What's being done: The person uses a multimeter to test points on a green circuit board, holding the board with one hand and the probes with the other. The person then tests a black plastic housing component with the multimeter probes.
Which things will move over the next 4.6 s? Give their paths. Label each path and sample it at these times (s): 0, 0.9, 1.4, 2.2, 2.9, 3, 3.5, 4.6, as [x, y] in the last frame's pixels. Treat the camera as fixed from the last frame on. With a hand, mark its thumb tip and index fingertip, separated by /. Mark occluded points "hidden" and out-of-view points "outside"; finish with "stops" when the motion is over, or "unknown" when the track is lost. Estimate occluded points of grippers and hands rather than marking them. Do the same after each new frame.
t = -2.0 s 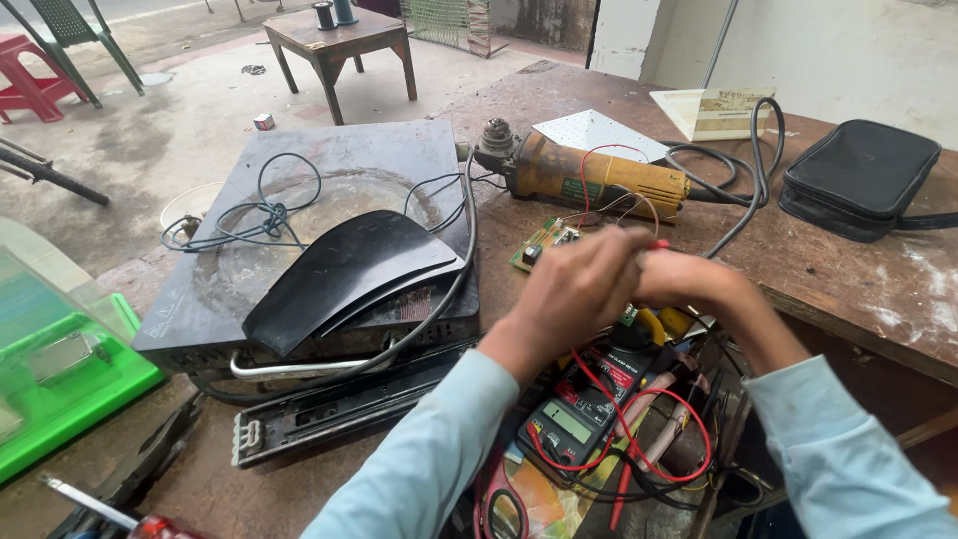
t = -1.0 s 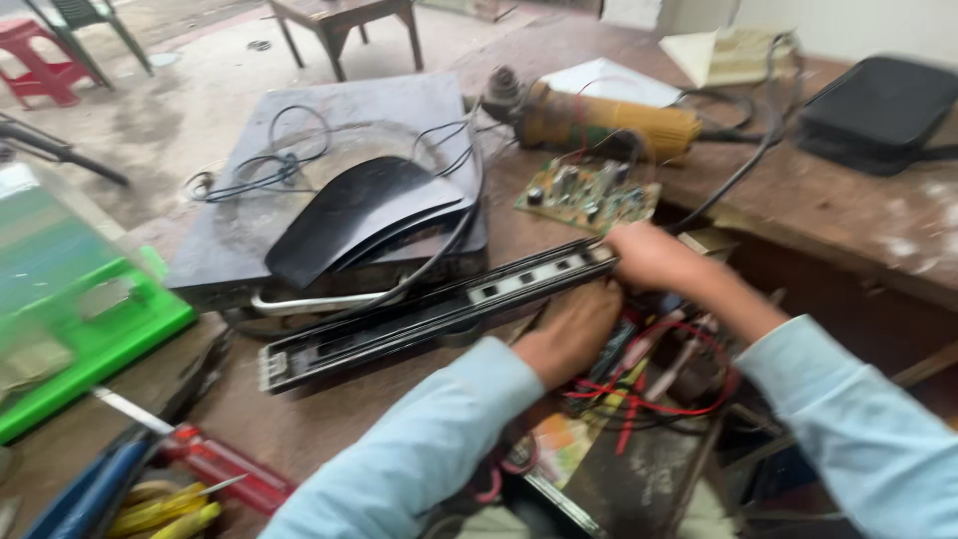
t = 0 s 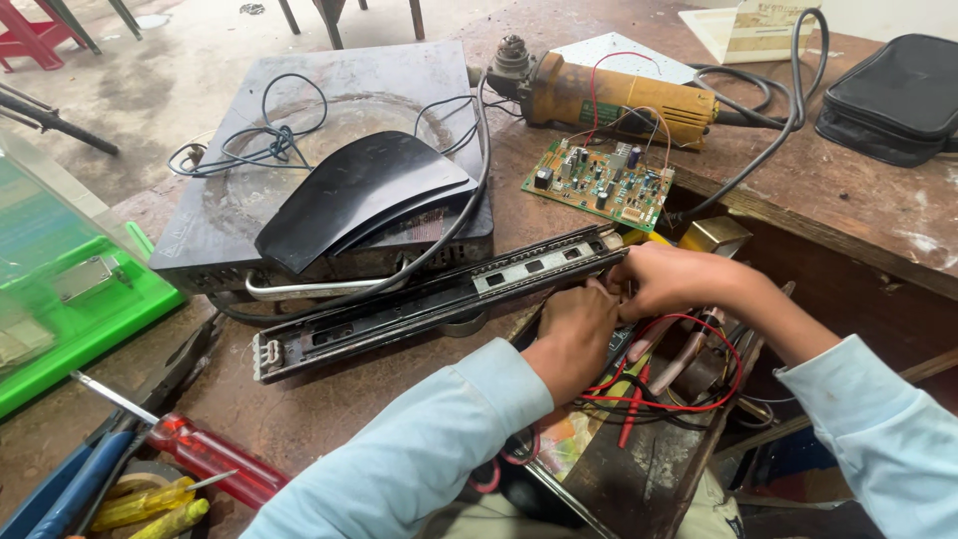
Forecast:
left hand: [591, 331]/[589, 293] [581, 337]/[586, 325] [587, 328]/[588, 308] [620, 339]/[591, 302] [631, 344]/[596, 300] [632, 340]/[600, 302] [594, 325]/[595, 315] [584, 337]/[587, 316]
right hand: [627, 316]/[622, 296] [619, 312]/[591, 297] [640, 300]/[597, 291] [614, 309]/[603, 282] [620, 306]/[624, 296] [618, 301]/[620, 294] [621, 303]/[610, 287] [617, 297]/[605, 287]

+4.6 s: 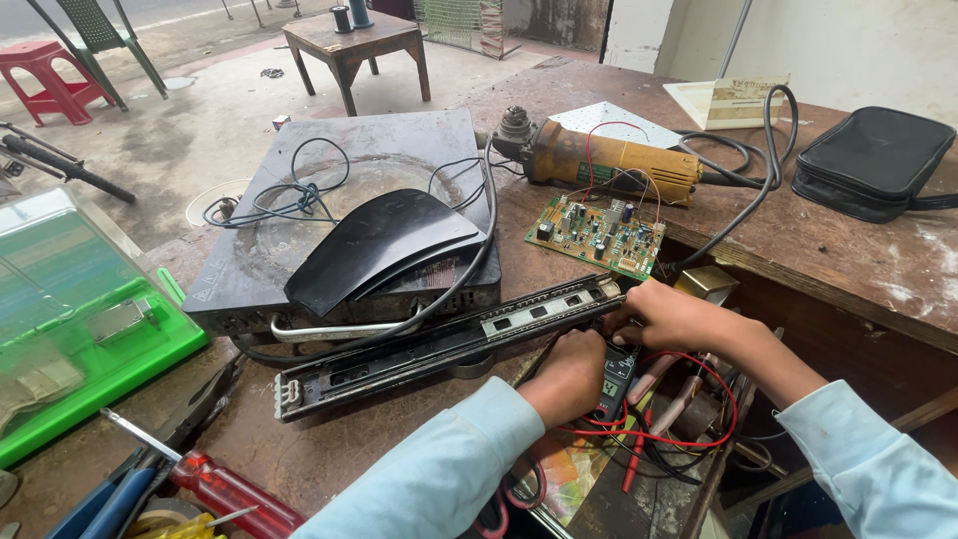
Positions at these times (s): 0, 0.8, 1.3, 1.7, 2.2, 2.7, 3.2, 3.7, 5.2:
left hand: [586, 384]/[588, 362] [586, 384]/[587, 362] [585, 383]/[588, 364] [583, 378]/[586, 360] [583, 377]/[586, 359] [583, 377]/[587, 353] [587, 381]/[584, 343] [591, 380]/[587, 345] [593, 368]/[591, 343]
right hand: [618, 343]/[605, 333] [619, 352]/[606, 334] [623, 348]/[612, 333] [621, 348]/[611, 335] [620, 344]/[595, 332] [618, 343]/[597, 335] [614, 353]/[624, 337] [613, 345]/[628, 340] [611, 358]/[617, 336]

